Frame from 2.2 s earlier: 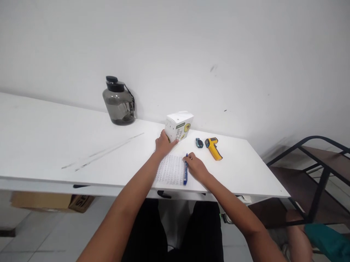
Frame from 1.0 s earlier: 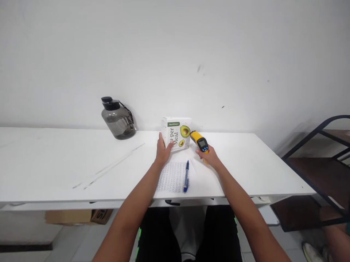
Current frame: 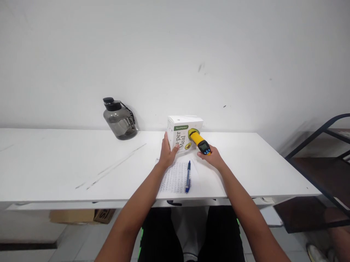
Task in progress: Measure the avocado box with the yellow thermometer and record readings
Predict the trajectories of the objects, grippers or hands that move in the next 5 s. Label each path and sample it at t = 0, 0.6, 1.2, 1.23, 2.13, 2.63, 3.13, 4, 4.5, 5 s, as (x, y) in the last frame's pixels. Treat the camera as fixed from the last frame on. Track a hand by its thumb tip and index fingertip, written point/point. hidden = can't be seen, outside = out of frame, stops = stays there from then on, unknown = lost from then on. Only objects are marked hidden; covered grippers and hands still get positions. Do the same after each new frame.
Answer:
white avocado box: (183, 132) (180, 132) (175, 131) (175, 131) (174, 131) (174, 131) (174, 130) (174, 130) hidden hidden
yellow infrared thermometer: (201, 143) (203, 141) (204, 140) (203, 140) (203, 141) (202, 141) (201, 141) (207, 139) (219, 140) (216, 141)
left hand: (179, 144)/(166, 130) (177, 142)/(161, 132) stops
right hand: (196, 153)/(200, 151) (196, 148)/(199, 146) (197, 146)/(200, 144) (197, 146)/(200, 144) (197, 147)/(200, 145) (196, 147)/(200, 145) (196, 147)/(200, 145) (202, 145)/(205, 139) (215, 147)/(219, 144) (210, 146)/(210, 140)

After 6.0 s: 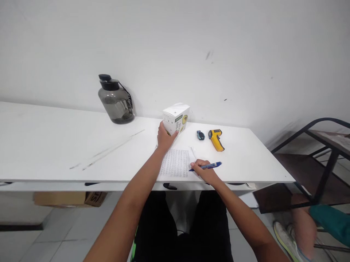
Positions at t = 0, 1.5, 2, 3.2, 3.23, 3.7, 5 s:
white avocado box: (176, 119) (176, 119) (176, 119) (176, 119) (176, 119) (176, 119) (185, 123)
yellow infrared thermometer: (216, 138) (216, 138) (216, 138) (216, 138) (216, 138) (215, 135) (206, 130)
blue pen: (207, 167) (207, 165) (207, 165) (184, 157) stops
left hand: (178, 133)/(163, 120) (177, 133)/(163, 120) (177, 133)/(163, 120) (177, 133)/(164, 122) (177, 133)/(164, 122) (176, 133)/(161, 121) (184, 137)/(174, 126)
right hand: (190, 163)/(195, 171) (191, 165)/(195, 172) (190, 165)/(196, 172) (199, 139)/(199, 134) (201, 138)/(203, 134) (211, 140)/(218, 138) (198, 139)/(200, 137)

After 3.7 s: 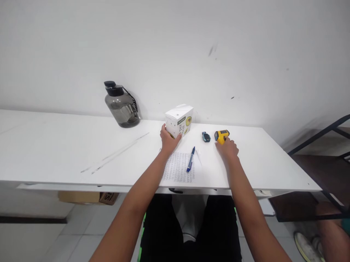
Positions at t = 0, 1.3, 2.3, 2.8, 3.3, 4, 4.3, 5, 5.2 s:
white avocado box: (179, 121) (189, 125) (185, 123) stops
yellow infrared thermometer: (221, 136) (209, 133) (217, 132) (218, 131) (217, 131) (216, 132) (215, 131) (220, 135) (220, 135)
left hand: (180, 135)/(165, 124) (188, 140)/(177, 129) (185, 138)/(173, 129) stops
right hand: (217, 142)/(226, 139) (203, 141)/(204, 139) (209, 135)/(210, 133) (208, 135)/(211, 133) (208, 135)/(210, 134) (207, 135)/(209, 134) (208, 135)/(210, 133) (216, 141)/(221, 137) (215, 140)/(219, 136)

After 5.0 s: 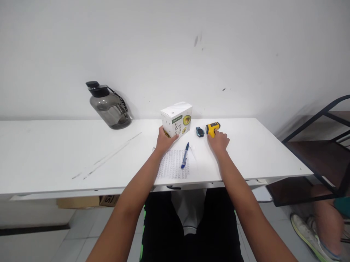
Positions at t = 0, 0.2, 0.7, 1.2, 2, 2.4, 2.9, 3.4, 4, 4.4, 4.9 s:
blue pen: (185, 156) (185, 156) (182, 161) (204, 169) (202, 169) (201, 168) (200, 169) (198, 171) (189, 166) (175, 151) (183, 149)
right hand: (210, 135)/(215, 131) (209, 134)/(213, 130) (190, 155)/(186, 156) (187, 167)/(191, 172) (188, 168)/(194, 176) (188, 169)/(195, 176) (188, 168)/(195, 175) (188, 168)/(197, 175) (185, 159)/(186, 159) (187, 145)/(182, 140) (206, 134)/(215, 132)

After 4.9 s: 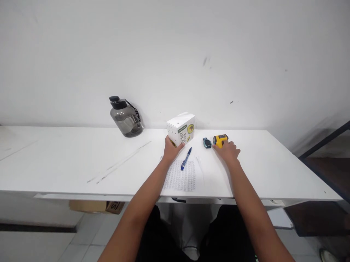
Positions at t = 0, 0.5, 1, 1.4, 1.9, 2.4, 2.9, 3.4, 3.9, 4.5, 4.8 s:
yellow infrared thermometer: (220, 140) (221, 137) (212, 135) (199, 143) (199, 144) (199, 143) (207, 137) (216, 135) (217, 135) (217, 139) (217, 138)
right hand: (214, 145)/(224, 143) (216, 140)/(220, 141) (204, 142)/(208, 141) (198, 151)/(199, 145) (198, 151)/(198, 144) (198, 151)/(199, 145) (201, 143)/(204, 138) (208, 137)/(211, 139) (209, 137)/(212, 138) (214, 144)/(219, 139) (216, 144)/(219, 138)

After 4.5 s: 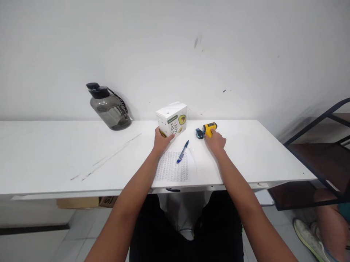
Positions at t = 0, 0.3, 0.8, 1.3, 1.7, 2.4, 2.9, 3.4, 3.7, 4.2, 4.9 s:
blue pen: (183, 152) (183, 152) (175, 155) (184, 187) (186, 184) (187, 182) (185, 183) (187, 182) (186, 182) (188, 182) (179, 150)
right hand: (206, 135)/(211, 130) (208, 135)/(212, 129) (187, 148)/(184, 148) (193, 168)/(199, 170) (189, 170)/(193, 180) (190, 170)/(193, 180) (189, 172)/(194, 182) (190, 171)/(195, 181) (189, 171)/(194, 180) (190, 171)/(196, 182) (178, 146)/(180, 142)

